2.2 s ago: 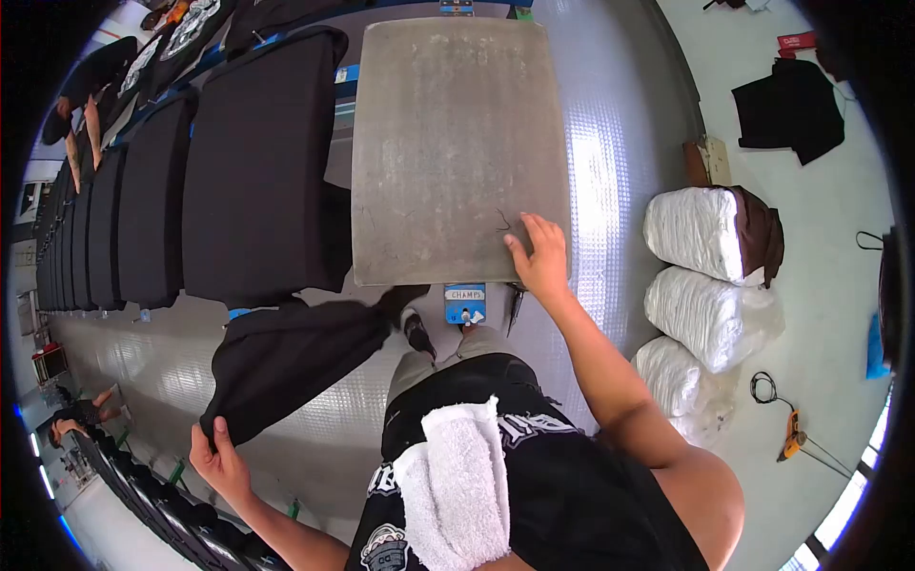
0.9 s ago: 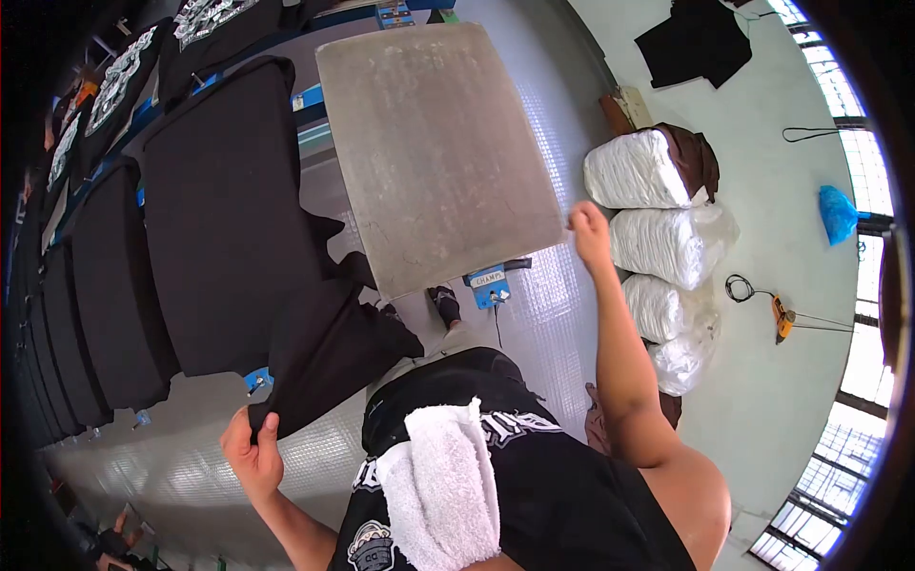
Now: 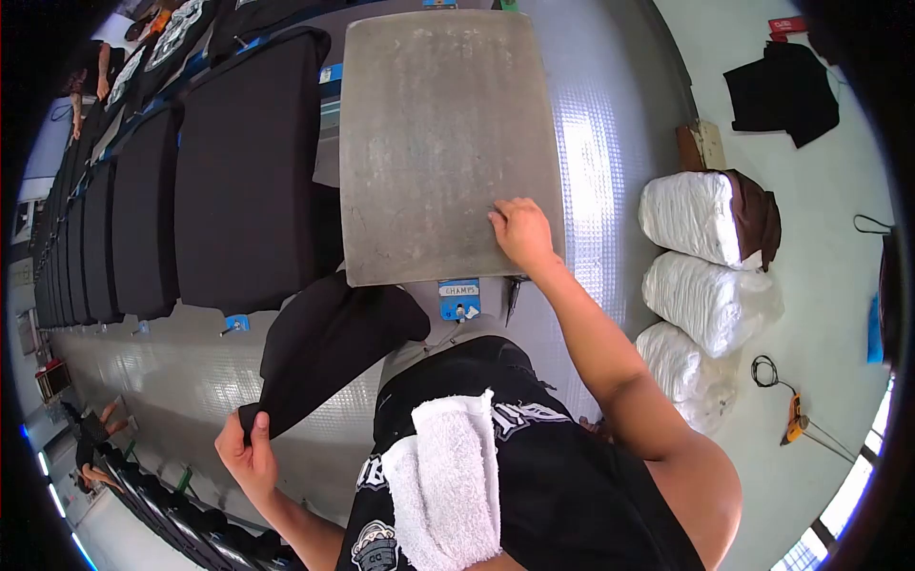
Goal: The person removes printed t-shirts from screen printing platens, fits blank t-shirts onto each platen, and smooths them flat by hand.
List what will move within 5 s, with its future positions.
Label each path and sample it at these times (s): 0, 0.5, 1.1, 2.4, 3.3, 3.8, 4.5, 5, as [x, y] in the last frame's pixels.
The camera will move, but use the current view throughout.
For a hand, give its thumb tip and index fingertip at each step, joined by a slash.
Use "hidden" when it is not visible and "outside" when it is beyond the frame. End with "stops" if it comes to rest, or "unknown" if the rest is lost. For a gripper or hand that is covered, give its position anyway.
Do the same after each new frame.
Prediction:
blank black t-shirt: [329, 340] [307, 378] [259, 413] [263, 391] [248, 420] [248, 425] [246, 430] [236, 433]
left hand: [260, 411]/[258, 426] [241, 433]/[241, 441] [233, 460]/[231, 469] [230, 446]/[230, 461] [231, 449]/[222, 466] [230, 452]/[222, 467] [238, 452]/[228, 465] [304, 469]/[302, 455]
right hand: [495, 214]/[500, 205] [638, 254]/[651, 231] [380, 269]/[383, 225] [393, 226]/[402, 226] [367, 305]/[378, 260] [381, 269]/[384, 256] [437, 325]/[443, 343] [310, 474]/[273, 445]

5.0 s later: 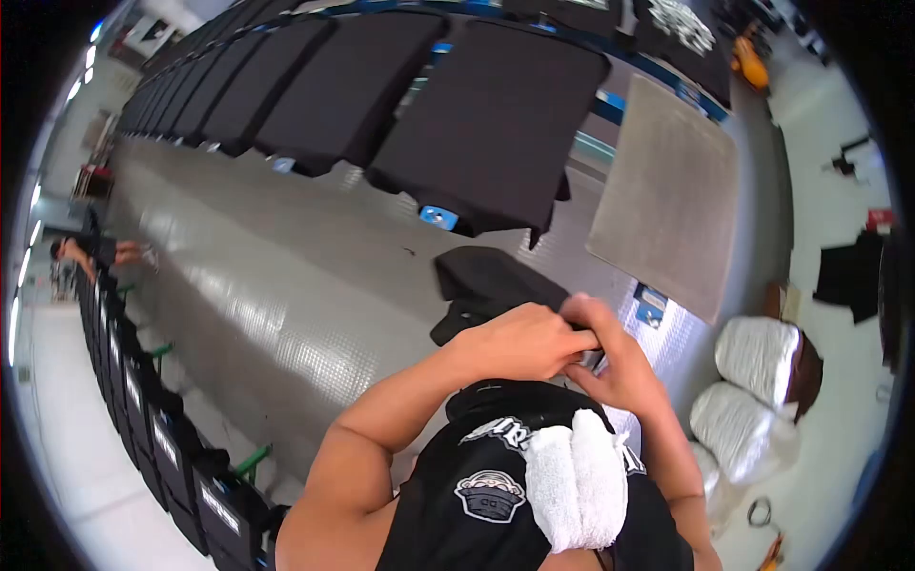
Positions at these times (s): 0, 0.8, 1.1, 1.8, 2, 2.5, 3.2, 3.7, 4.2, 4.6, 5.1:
blank black t-shirt: [496, 285] [613, 318] [603, 316] [615, 298] [609, 297] [635, 235] [640, 212] [638, 206] [638, 211] [638, 211] [645, 207]
left hand: [565, 358]/[581, 340] [541, 280]/[546, 274] [566, 276]/[584, 281] [585, 213]/[599, 214] [576, 214]/[583, 215] [627, 92]/[632, 97] [635, 70]/[633, 63] [623, 60]/[624, 54] [631, 103]/[627, 97] [607, 287]/[602, 291] [620, 285]/[620, 285]
right hand: [580, 363]/[593, 305] [750, 389]/[752, 387] [725, 408]/[727, 403] [741, 322]/[740, 326] [732, 313]/[731, 318] [766, 201]/[760, 205] [752, 154]/[754, 149] [751, 144]/[749, 140] [744, 206]/[746, 214] [690, 332]/[682, 331] [685, 330]/[685, 322]

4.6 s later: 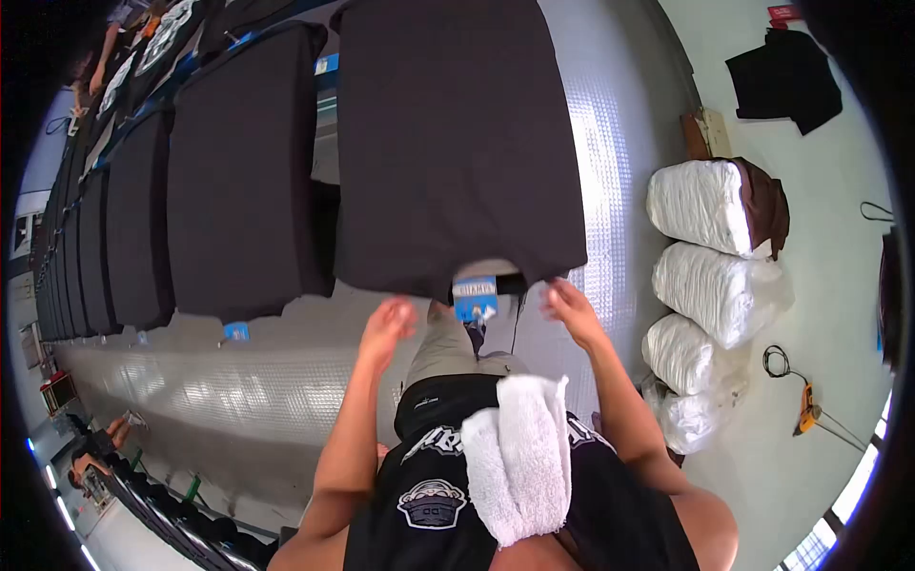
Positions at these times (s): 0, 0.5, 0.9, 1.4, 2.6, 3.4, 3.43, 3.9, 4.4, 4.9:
blank black t-shirt: [457, 143] [457, 138] [457, 142] [457, 147] [460, 162] [460, 160] [459, 162] [459, 155] [455, 140] [451, 156]
left hand: [405, 307]/[410, 306] [407, 309]/[411, 305] [406, 316]/[410, 314] [411, 316]/[410, 307] [409, 335]/[406, 325] [413, 336]/[411, 333] [413, 336]/[412, 333] [418, 321]/[417, 321] [343, 277]/[359, 272] [308, 288]/[330, 292]
right hand: [553, 290]/[546, 288] [532, 304]/[532, 290] [543, 318]/[544, 319] [531, 306]/[529, 299] [543, 322]/[542, 319] [540, 321]/[539, 320] [540, 321]/[540, 322] [535, 308]/[537, 312] [593, 248]/[566, 244] [625, 257]/[611, 255]

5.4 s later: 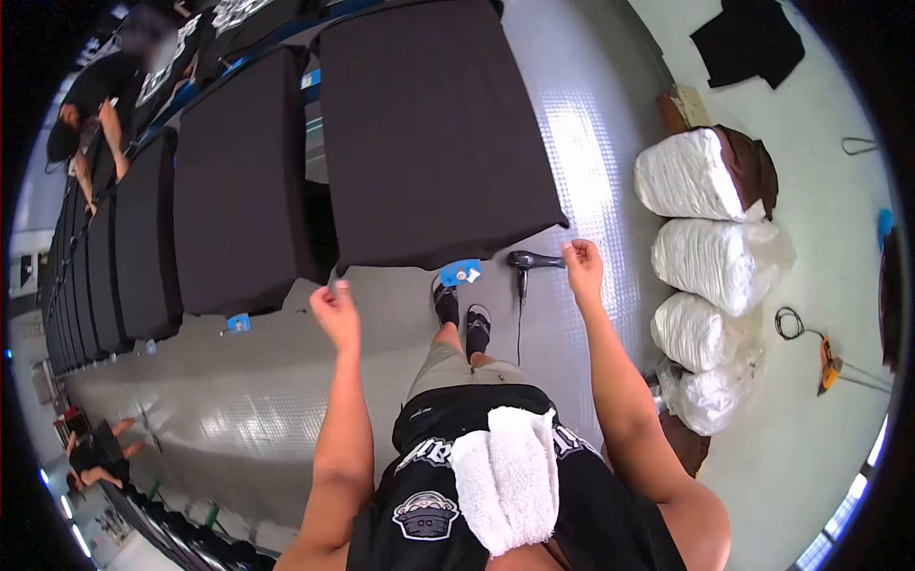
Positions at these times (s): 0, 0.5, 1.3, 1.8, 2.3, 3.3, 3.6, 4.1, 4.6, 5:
white towel: [506, 478] [506, 478] [506, 478] [506, 478] [506, 478] [506, 478] [506, 478] [506, 478] [506, 478] [253, 487]
left hand: [339, 282]/[329, 287] [427, 279]/[427, 276] [408, 295]/[407, 287] [412, 300]/[404, 301] [405, 295]/[393, 286] [379, 25]/[363, 13] [405, 29]/[403, 14] [393, 91]/[368, 69] [408, 346]/[390, 317] [298, 449]/[292, 430]
right hand: [569, 239]/[574, 240] [487, 265]/[484, 260] [513, 274]/[520, 272] [518, 286]/[524, 285] [531, 267]/[536, 260] [455, 21]/[475, 2] [405, 41]/[410, 15] [457, 77]/[486, 49] [495, 319]/[488, 279] [175, 511]/[178, 502]

